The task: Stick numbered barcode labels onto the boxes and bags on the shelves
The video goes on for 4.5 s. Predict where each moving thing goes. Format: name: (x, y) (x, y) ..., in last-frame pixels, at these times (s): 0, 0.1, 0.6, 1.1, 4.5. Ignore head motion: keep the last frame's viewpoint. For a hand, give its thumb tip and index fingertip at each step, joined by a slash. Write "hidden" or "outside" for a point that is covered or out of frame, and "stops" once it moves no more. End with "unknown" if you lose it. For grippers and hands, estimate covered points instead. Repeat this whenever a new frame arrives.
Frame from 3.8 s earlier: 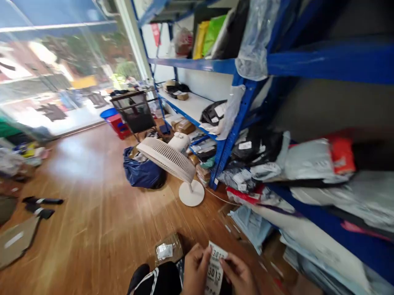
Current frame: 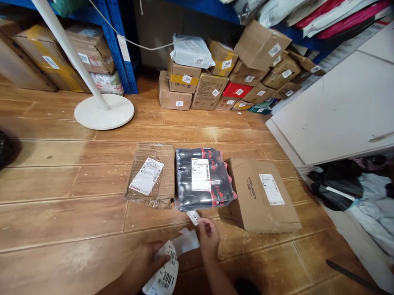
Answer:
strip of numbered barcode labels: (165, 270) (165, 272) (164, 259) (162, 246) (194, 159)
shrink-wrapped pack of dark bottles with red caps: (202, 179) (202, 179) (202, 179) (202, 179) (202, 134)
large YOUQIN cardboard box: (262, 195) (262, 195) (262, 195) (262, 195) (235, 120)
left hand: (170, 253)/(168, 260) (171, 257)/(167, 266) (162, 243)/(160, 254) (155, 230)/(158, 236) (185, 149)/(186, 132)
right hand: (197, 220)/(196, 222) (201, 213)/(201, 215) (200, 209)/(210, 209) (177, 218)/(173, 218) (232, 146)/(246, 133)

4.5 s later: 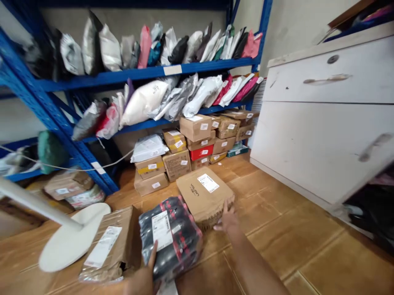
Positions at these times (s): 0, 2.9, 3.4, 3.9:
strip of numbered barcode labels: (167, 288) (126, 227) (113, 224) (123, 221)
shrink-wrapped pack of dark bottles with red caps: (169, 236) (136, 211) (127, 209) (137, 210)
large YOUQIN cardboard box: (204, 195) (196, 183) stops
left hand: (151, 273)/(153, 239) (137, 196)/(138, 191) (114, 197)/(115, 197) (125, 197)/(124, 193)

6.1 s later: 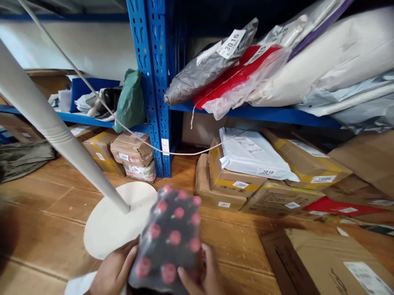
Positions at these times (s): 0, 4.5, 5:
large YOUQIN cardboard box: (329, 266) hidden (185, 191)

